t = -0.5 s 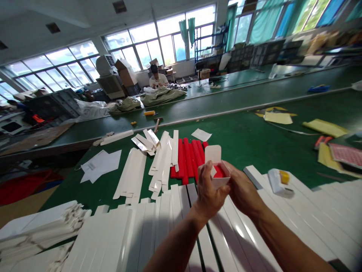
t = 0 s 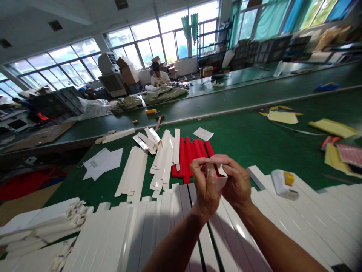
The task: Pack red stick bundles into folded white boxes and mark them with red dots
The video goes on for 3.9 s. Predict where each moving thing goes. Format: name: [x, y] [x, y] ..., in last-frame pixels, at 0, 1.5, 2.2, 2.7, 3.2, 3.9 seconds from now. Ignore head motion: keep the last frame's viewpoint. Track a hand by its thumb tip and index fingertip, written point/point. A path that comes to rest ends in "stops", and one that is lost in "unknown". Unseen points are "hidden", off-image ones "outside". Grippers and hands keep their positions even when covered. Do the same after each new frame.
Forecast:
long white box: [219, 182] [223, 194] [234, 192] [229, 194] [217, 191] [214, 179]
left hand: [209, 171]/[208, 163] [217, 178]/[228, 165] [220, 181]/[231, 172] [217, 183]/[227, 172] [215, 179]/[221, 166] [217, 179]/[215, 156]
right hand: [221, 166]/[215, 163] [207, 182]/[213, 155] [292, 182]/[291, 186] [295, 188]/[292, 189] unknown

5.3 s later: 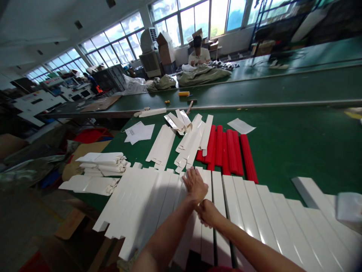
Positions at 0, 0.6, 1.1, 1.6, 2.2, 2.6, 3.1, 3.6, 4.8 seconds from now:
long white box: [196, 215] [198, 195] stops
red stick bundle: [248, 158] [248, 158] [248, 158] [253, 154] [265, 174] [315, 170] hidden outside hidden
long white box: [206, 134] [206, 134] [206, 134] [217, 128] [245, 197] [251, 195] [269, 191] [268, 186] [275, 178]
left hand: [204, 184]/[199, 171] [175, 153]/[171, 152] [204, 146]/[213, 145] [217, 113]/[221, 118] [243, 155]/[260, 172] [297, 214]/[261, 182] [310, 209]/[252, 159] [309, 204]/[262, 160] [271, 169]/[274, 157]
right hand: [195, 205]/[199, 214] [201, 191]/[207, 200] [252, 163]/[256, 164] [254, 158]/[254, 161] [270, 186]/[263, 181] [318, 190]/[307, 181] outside [298, 192]/[292, 173] [295, 166]/[291, 163]

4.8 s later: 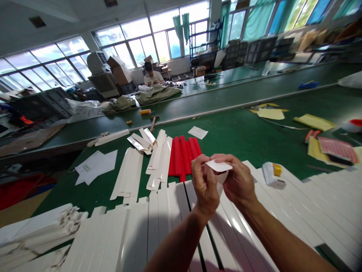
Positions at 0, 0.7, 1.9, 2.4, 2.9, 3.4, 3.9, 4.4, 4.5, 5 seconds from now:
long white box: [219, 175] [213, 183] [222, 189] [219, 188] [211, 188] [218, 174] [216, 177] [200, 200] [191, 221] [181, 228]
left hand: [210, 172]/[210, 161] [216, 172]/[221, 159] [213, 178]/[226, 167] [213, 178]/[224, 166] [211, 175]/[214, 160] [218, 175]/[212, 151] [217, 185]/[219, 162] [202, 172]/[189, 155] [193, 178]/[182, 164] [159, 177]/[153, 175]
right hand: [223, 164]/[220, 163] [205, 184]/[212, 157] [284, 168]/[282, 172] [280, 178]/[278, 181] unknown

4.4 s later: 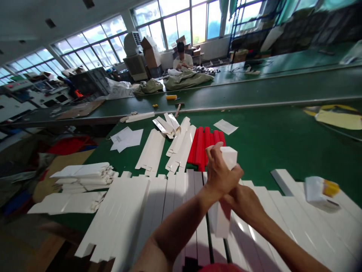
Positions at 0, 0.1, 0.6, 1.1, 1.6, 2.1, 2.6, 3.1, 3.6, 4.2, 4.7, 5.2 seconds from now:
long white box: [223, 193] [208, 208] [193, 210] [196, 192] stops
red stick bundle: [222, 139] [222, 139] [222, 139] [222, 139] [222, 139] [222, 139] [222, 139] [236, 150] [306, 129] hidden hidden hidden
long white box: [186, 147] [186, 147] [186, 147] [181, 140] [231, 166] [259, 175] [217, 167] [223, 168] [234, 171] [240, 174] [258, 178] [268, 182]
left hand: [232, 167]/[221, 146] [216, 170]/[207, 154] [179, 161]/[173, 158] [184, 154]/[180, 153] [222, 162]/[221, 172] [271, 212]/[244, 157] [234, 168]/[208, 143] [239, 167]/[218, 149] [246, 173]/[228, 152] [258, 180]/[230, 151] [281, 180]/[253, 150] [291, 181]/[266, 152]
right hand: [219, 189]/[226, 195] [205, 189]/[215, 203] [191, 196]/[198, 208] [192, 196]/[198, 207] [224, 166]/[241, 150] [236, 186]/[237, 173] [225, 150]/[226, 153] [235, 155]/[237, 157] [303, 142]/[285, 132] [289, 156]/[317, 116] [305, 168]/[328, 132] unknown

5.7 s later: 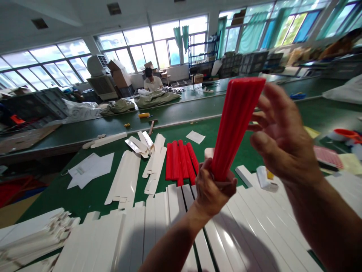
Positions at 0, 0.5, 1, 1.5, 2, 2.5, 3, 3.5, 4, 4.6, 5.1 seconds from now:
red stick bundle: [234, 125] [221, 144] [203, 173] [218, 168] hidden hidden hidden hidden hidden hidden hidden
long white box: [219, 183] [217, 184] [209, 183] [213, 189] [212, 185] [213, 180] [213, 189] [218, 191] [224, 191] [220, 191] [208, 189]
left hand: [235, 180]/[210, 160] [230, 182]/[207, 161] [222, 178]/[200, 160] [204, 175]/[210, 160] [208, 173]/[212, 160] [212, 174]/[215, 157] [216, 178]/[220, 166] [214, 181]/[222, 169] [211, 180]/[221, 169] [209, 179]/[217, 169] [206, 176]/[209, 161]
right hand: [249, 141]/[259, 92] [219, 137]/[225, 84] [215, 175]/[209, 153] [220, 169]/[211, 168] [215, 169]/[211, 166] [208, 185]/[215, 161] [203, 186]/[213, 157] [208, 192]/[210, 162] [277, 176]/[275, 180] [274, 182]/[271, 183] [253, 175]/[258, 184]

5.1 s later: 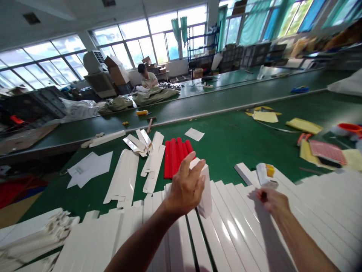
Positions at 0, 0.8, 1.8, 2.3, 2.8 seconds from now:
long white box: [204, 190] [210, 175] [201, 185] [194, 216] [192, 216]
flat white box blank: [124, 178] [124, 178] [124, 178] [124, 178] [123, 169]
left hand: [202, 176]/[206, 161] [212, 179]/[206, 154] [188, 176]/[178, 153] [123, 191]/[118, 192] [117, 175]/[116, 177]
right hand: [253, 173]/[258, 182] [209, 169]/[219, 172] [197, 190]/[207, 188] [185, 201]/[192, 206] [186, 198]/[194, 202]

